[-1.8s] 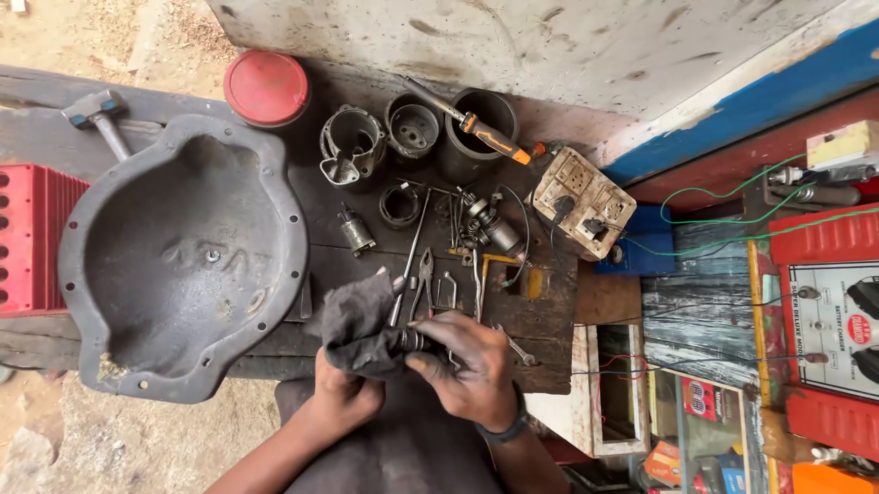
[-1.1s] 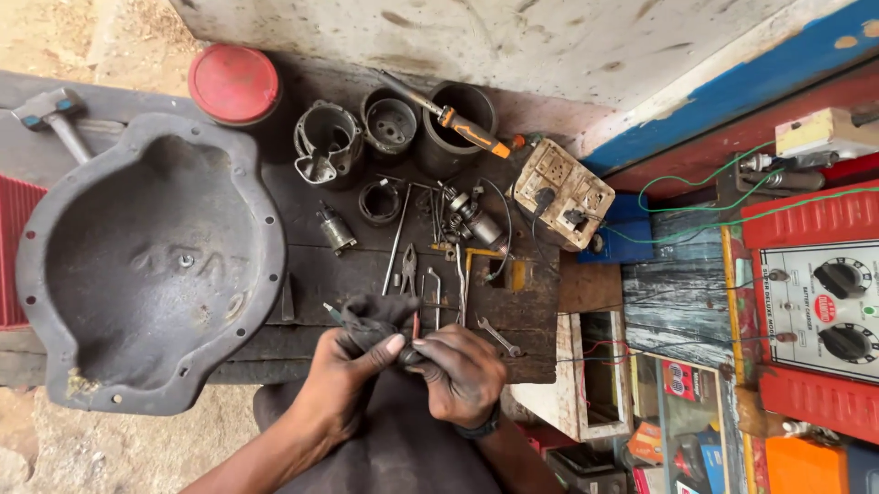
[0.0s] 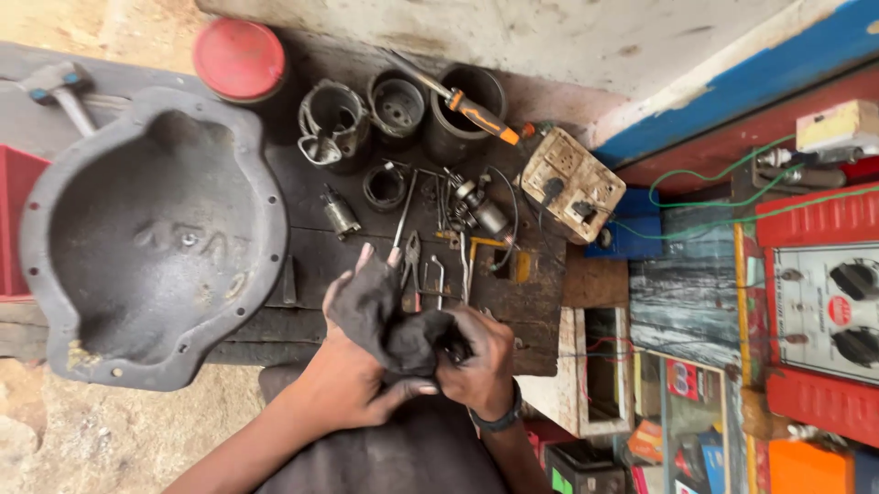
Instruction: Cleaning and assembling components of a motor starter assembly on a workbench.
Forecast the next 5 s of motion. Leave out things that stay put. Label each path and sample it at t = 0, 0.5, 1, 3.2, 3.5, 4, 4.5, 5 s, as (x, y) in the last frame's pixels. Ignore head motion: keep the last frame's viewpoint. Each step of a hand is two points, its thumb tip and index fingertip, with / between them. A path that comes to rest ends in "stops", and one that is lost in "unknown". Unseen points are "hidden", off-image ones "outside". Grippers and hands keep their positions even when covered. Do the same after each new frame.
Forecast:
dark grey rag: (387, 322) (395, 345) (331, 330) outside (127, 410) (114, 413) (115, 403) (129, 421)
small metal starter drive gear: (450, 350) (459, 277) (464, 237) hidden hidden hidden hidden hidden
left hand: (432, 391)/(437, 319) (408, 399)/(404, 372) (330, 357)/(329, 356) (148, 243)/(144, 237) (27, 419)/(47, 399) (96, 337)/(120, 334) (119, 350)/(147, 382) (139, 344)/(158, 371)
right hand: (441, 344)/(443, 314) (401, 380)/(421, 362) (446, 248)/(461, 240) outside (79, 378)/(117, 355) (137, 426)/(101, 425) (142, 418)/(142, 390) (153, 415)/(138, 401)

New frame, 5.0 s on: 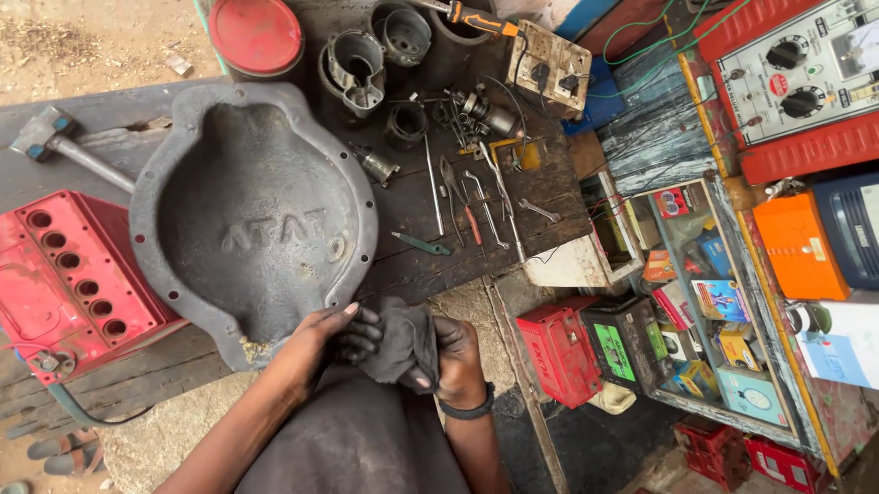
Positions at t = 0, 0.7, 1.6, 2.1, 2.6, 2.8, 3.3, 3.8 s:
dark grey rag: (402, 346) (412, 331) (417, 346) (404, 328) (407, 322) (405, 331) (401, 320) (404, 319)
left hand: (352, 306)/(373, 323) (395, 356)/(400, 345) (402, 373)/(398, 364) (374, 326)/(375, 324) (365, 345)/(382, 326) (391, 344)/(392, 319) (388, 329)/(386, 314) (392, 306)/(371, 328)
right hand: (414, 336)/(402, 328) (411, 325)/(404, 323) (477, 315)/(420, 303) (451, 321)/(404, 297) (458, 316)/(420, 298) (446, 323)/(404, 305) (433, 323)/(395, 298) (424, 324)/(418, 308)

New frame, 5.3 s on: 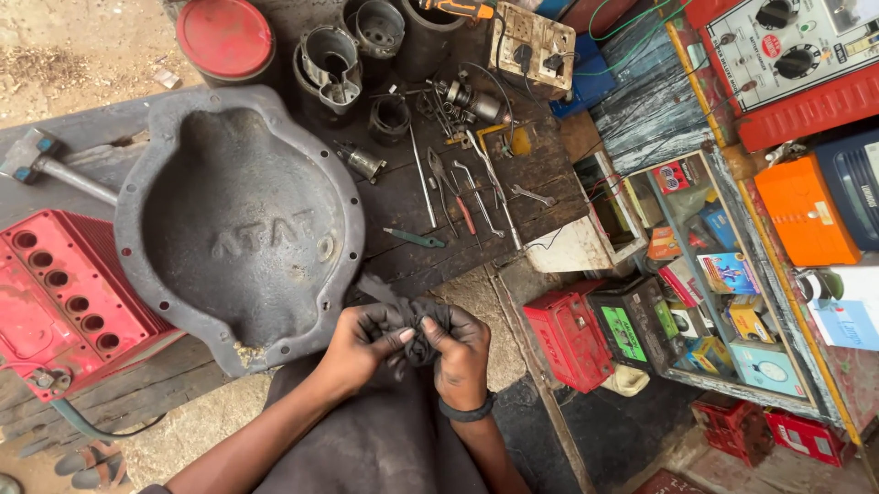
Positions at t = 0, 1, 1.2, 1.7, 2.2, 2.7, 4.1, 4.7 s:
dark grey rag: (415, 329) (428, 332) (428, 323) (404, 331) (418, 339) (417, 345) (391, 311) (368, 328)
left hand: (412, 332)/(408, 338) (425, 345)/(413, 345) (434, 350)/(425, 346) (407, 311)/(403, 323) (419, 328)/(408, 334) (415, 332)/(415, 337) (333, 306)/(351, 312) (315, 295)/(337, 294)
right hand: (427, 318)/(421, 310) (442, 335)/(432, 317) (448, 326)/(436, 328) (418, 324)/(419, 330) (432, 329)/(426, 343) (456, 311)/(429, 322) (407, 347)/(382, 323) (397, 371)/(374, 355)

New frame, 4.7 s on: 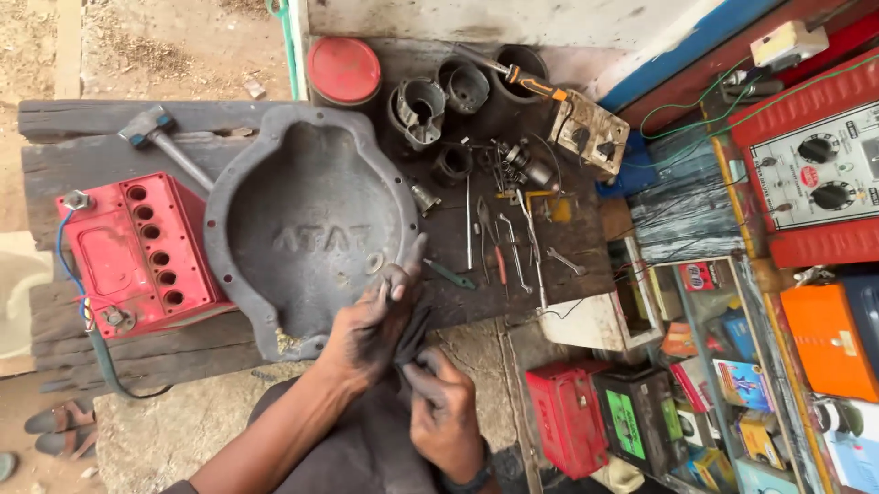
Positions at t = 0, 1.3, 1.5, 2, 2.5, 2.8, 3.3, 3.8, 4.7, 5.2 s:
dark grey rag: (409, 336) (402, 331) (410, 312) (419, 328) (385, 411) (462, 347) (462, 343) (494, 316) (571, 229) (518, 266)
left hand: (380, 292)/(394, 296) (369, 273)/(371, 262) (377, 283)/(377, 274) (427, 294)/(429, 296) (403, 270)/(414, 274) (453, 300)/(453, 305) (463, 310)/(477, 320) (493, 308)/(501, 291) (577, 218)/(577, 198) (512, 178)/(501, 182)
right hand: (420, 386)/(402, 365) (390, 374)/(389, 347) (397, 358)/(403, 354) (409, 348)/(416, 354) (422, 438)/(409, 413) (501, 365)/(483, 329) (485, 339)/(465, 335) (516, 293)/(490, 300) (634, 192)/(553, 184) (550, 285)/(565, 294)

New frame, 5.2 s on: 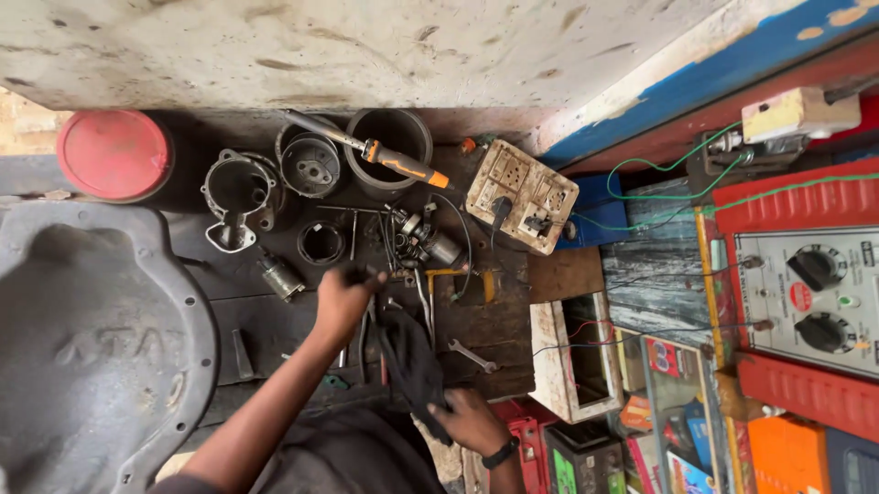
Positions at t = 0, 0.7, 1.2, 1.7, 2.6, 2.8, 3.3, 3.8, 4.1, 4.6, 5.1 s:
dark grey rag: (411, 364) (368, 365) (307, 372) (307, 372) (307, 372) (307, 372) (307, 372) hidden hidden hidden hidden
grey metal TATA bowl-shaped cover: (76, 350) (76, 350) (136, 398) (59, 441) outside outside outside (70, 421) (104, 369) (125, 374) (107, 367)
left hand: (381, 279)/(372, 278) outside outside outside outside outside outside outside outside outside outside
right hand: (430, 408)/(455, 415) (365, 364)/(375, 343) (183, 307)/(187, 305) (91, 438)/(86, 404) outside outside outside (107, 380)/(118, 346) (131, 280)/(139, 252) (159, 290)/(172, 249) (188, 338)/(216, 292)

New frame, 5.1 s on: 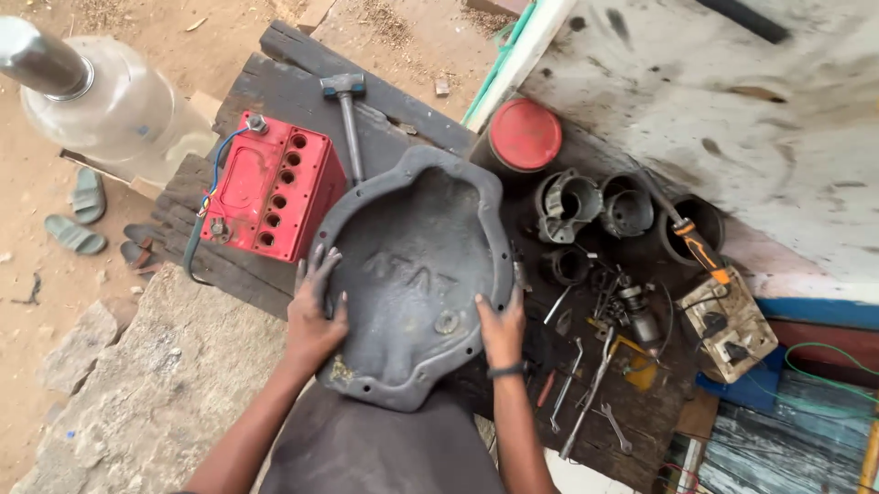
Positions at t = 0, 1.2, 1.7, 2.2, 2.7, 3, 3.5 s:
dark grey rag: hidden (387, 241) (351, 334) (366, 316) (417, 236) (361, 390) (325, 431)
grey metal TATA bowl-shaped cover: (411, 279) (384, 273) (375, 253) stops
left hand: (340, 297)/(334, 255) (319, 307)/(297, 293) (311, 293)/(292, 278) (311, 298)/(282, 279) (308, 290)/(285, 272) (307, 287)/(282, 268) (302, 289)/(288, 274)
right hand: (476, 298)/(506, 279) (389, 241)/(396, 215) (353, 335)/(351, 323) (364, 310)/(369, 303) (417, 243)/(415, 234) (377, 376)/(366, 369) (334, 435)/(334, 411)

